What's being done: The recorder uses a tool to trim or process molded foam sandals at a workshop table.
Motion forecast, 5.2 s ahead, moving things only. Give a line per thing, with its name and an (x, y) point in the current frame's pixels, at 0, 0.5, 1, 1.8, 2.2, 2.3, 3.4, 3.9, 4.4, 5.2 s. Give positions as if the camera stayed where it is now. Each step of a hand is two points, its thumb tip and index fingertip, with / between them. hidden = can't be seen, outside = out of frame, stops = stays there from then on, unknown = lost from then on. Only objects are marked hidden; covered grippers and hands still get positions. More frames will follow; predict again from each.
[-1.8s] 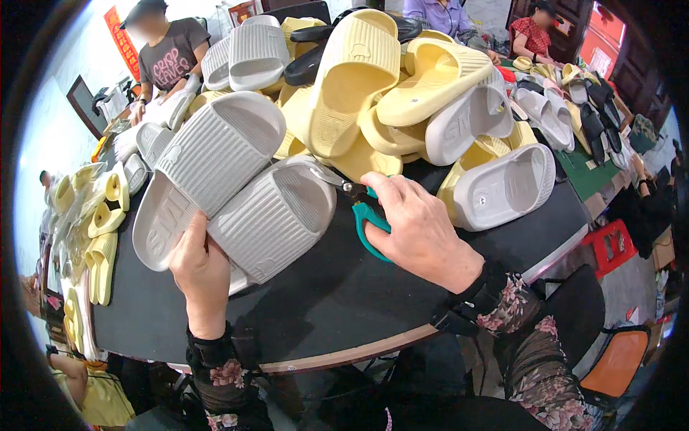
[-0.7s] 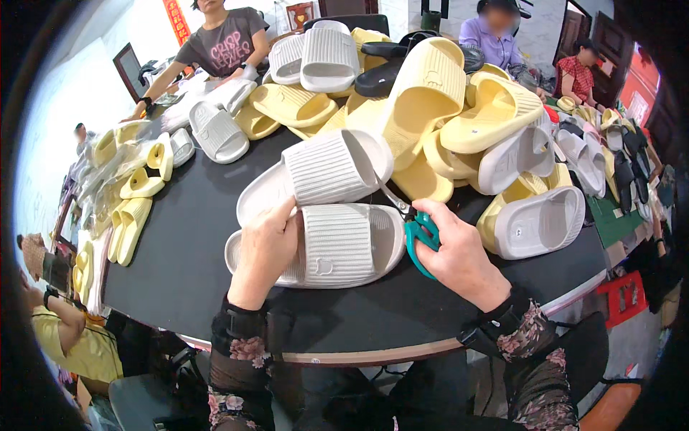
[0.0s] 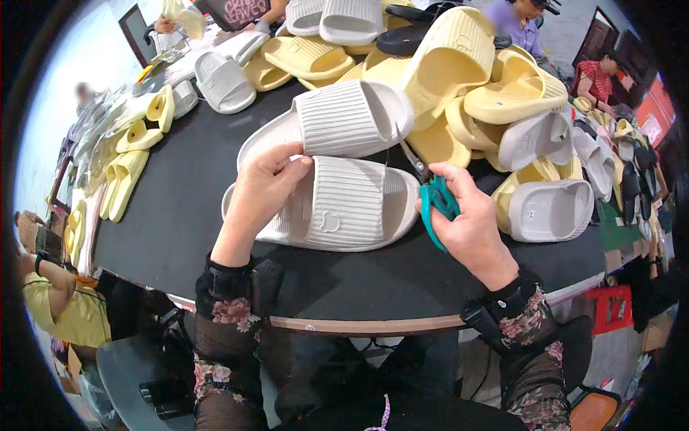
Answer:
teal-handled scissors: (432, 192) (427, 189) (421, 192) (422, 190) (428, 185) (438, 180) (439, 168) (438, 168) (438, 169) (440, 176)
pair of grey foam sandals: (328, 162) (331, 165) (335, 170) (349, 187) (346, 189) (346, 189) (333, 177) (335, 182) stops
left hand: (307, 160)/(309, 151) (302, 167)/(303, 151) (298, 171)/(302, 146) (329, 201)/(341, 174) (319, 194)/(325, 180) (318, 193)/(324, 178) (307, 196)/(304, 191) (312, 198)/(308, 192) (312, 197)/(319, 177) (307, 174)/(307, 167)
right hand: (426, 205)/(434, 170) (422, 203)/(431, 170) (414, 208)/(424, 175) (412, 207)/(425, 174) (424, 199)/(434, 168) (430, 191)/(442, 162) (436, 186)/(457, 144) (435, 187)/(456, 145) (435, 187)/(451, 151) (442, 187)/(446, 156)

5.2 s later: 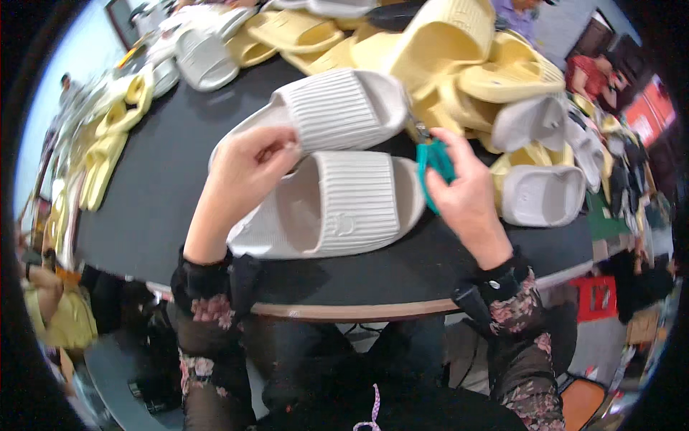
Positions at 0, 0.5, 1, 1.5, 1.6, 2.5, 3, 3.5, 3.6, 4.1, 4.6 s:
teal-handled scissors: (431, 154) (451, 151) (454, 147) (435, 170) (431, 174) (422, 182) (418, 182) stops
pair of grey foam sandals: (321, 162) (313, 172) (321, 153) (311, 166) (311, 172) (317, 169) (319, 167) (317, 168) (319, 165) (316, 167) (317, 179)
left hand: (290, 150)/(290, 142) (290, 129)/(297, 124) (294, 119)/(303, 118) (300, 132)/(303, 130) (296, 138)/(299, 133) (298, 150)/(301, 144) (298, 148)/(301, 142) (300, 151)/(302, 145) (300, 151)/(303, 144) (306, 163)/(307, 160) (320, 178)/(312, 166)
right hand: (432, 166)/(437, 134) (449, 159)/(450, 128) (449, 155)/(446, 128) (442, 179)/(434, 145) (436, 186)/(426, 151) (423, 194)/(418, 159) (416, 192)/(416, 158) (416, 190)/(411, 156) stops

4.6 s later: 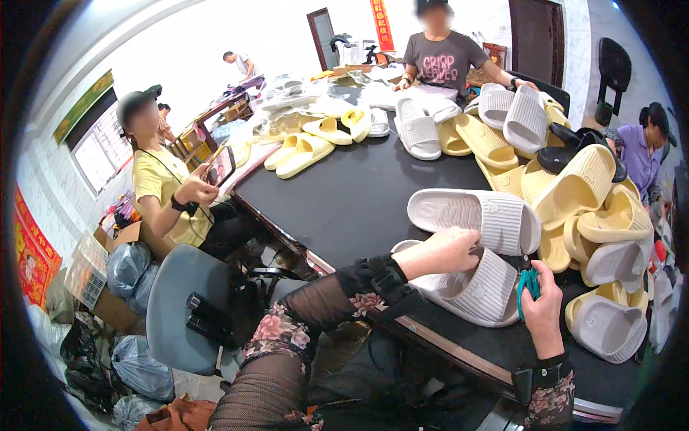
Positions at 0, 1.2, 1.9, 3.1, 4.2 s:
teal-handled scissors: (527, 281) (525, 268) (499, 264) (517, 292) (521, 296)
pair of grey foam sandals: (472, 254) (451, 226) (554, 84) (581, 123) (581, 123)
left hand: (473, 255)/(471, 246) (433, 203)/(441, 211) (546, 64)/(542, 70) (631, 229)/(625, 177) (251, 296)/(370, 148)
right hand: (527, 289)/(533, 263) (521, 273)/(533, 258) (495, 274)/(507, 258) (515, 288)/(524, 266) (517, 288)/(523, 274)

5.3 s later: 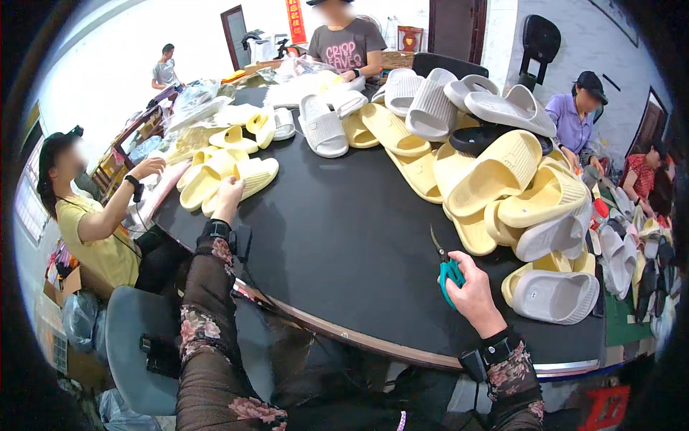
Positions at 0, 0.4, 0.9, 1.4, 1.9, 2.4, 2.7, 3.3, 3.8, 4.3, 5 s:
pair of yellow foam sandals: (229, 181) (236, 190) (236, 194) (237, 194) (239, 194) (314, 212) (349, 248) (346, 250) (342, 249) (351, 248) (376, 215)
left hand: (242, 179)/(237, 179) (251, 190)/(252, 188) (225, 189)/(221, 189) (228, 180)/(231, 185) (228, 184)/(231, 184) (298, 194)/(302, 196) (328, 227)/(335, 225) (325, 237)/(325, 214) (341, 242)/(331, 229) (342, 243)/(345, 232) (371, 227)/(360, 197)
right hand: (450, 277)/(451, 255) (444, 280)/(449, 256) (446, 280)/(452, 257) (451, 279)/(454, 258) (444, 281)/(450, 259) (442, 274)/(447, 251) (442, 273)/(446, 249) (441, 277)/(446, 253) (439, 278)/(445, 254) (440, 274)/(447, 250) (431, 283)/(445, 250)

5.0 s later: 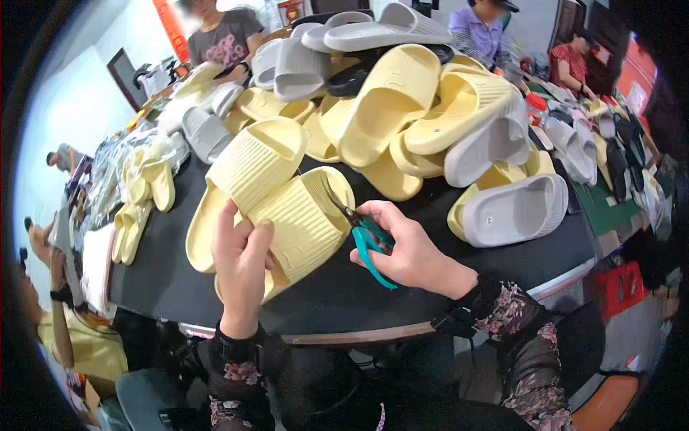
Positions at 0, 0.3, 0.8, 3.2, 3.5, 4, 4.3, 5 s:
teal-handled scissors: (364, 233) (363, 235) (361, 242) (376, 216) (376, 215) (379, 212) (381, 212) (377, 216)
pair of yellow foam sandals: (271, 205) (296, 171) (296, 177) (317, 191) stops
left hand: (263, 223)/(244, 195) (277, 190)/(263, 165) (269, 202)/(253, 174) (296, 232)/(296, 196) (294, 231)/(295, 196) (295, 232)/(295, 197) (297, 232)/(299, 199) (283, 220)/(276, 193)
right hand: (356, 255)/(359, 213) (358, 252)/(365, 218) (360, 261)/(363, 229) (374, 232)/(379, 200) (373, 231)/(380, 198) (374, 228)/(382, 197) (374, 228)/(383, 197) (369, 222)/(375, 189)

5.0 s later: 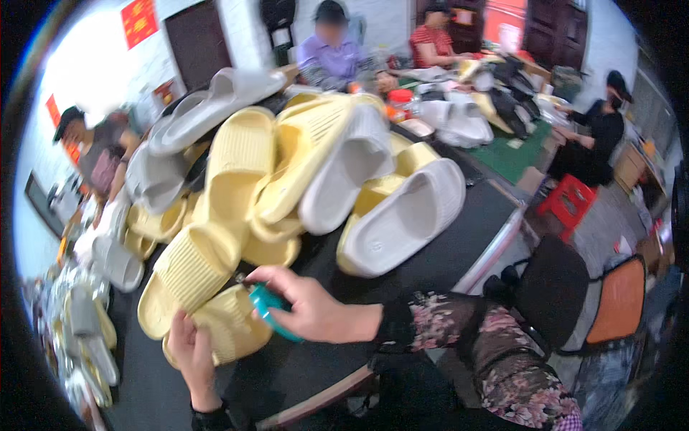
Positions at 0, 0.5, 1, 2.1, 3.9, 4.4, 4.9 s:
teal-handled scissors: (264, 300) (285, 293) (347, 279) (321, 296) (261, 332) (260, 305) (255, 311)
pair of yellow foam sandals: (207, 296) (281, 273) (340, 218) (366, 225) (364, 236) stops
pair of grey foam sandals: (86, 329) (86, 329) (86, 329) (86, 329) (98, 345) (190, 341) (230, 354)
left hand: (199, 329)/(184, 307) (267, 309)/(258, 286) (376, 234)/(377, 218) (297, 286)/(297, 273) (110, 323)/(111, 323) (210, 383)/(204, 366) (199, 366)/(196, 351)
right hand: (260, 308)/(251, 276) (278, 312)/(262, 265) (344, 306)/(336, 249) (320, 320)/(301, 272) (260, 339)/(249, 316) (255, 324)/(250, 293) (251, 329)/(245, 301)

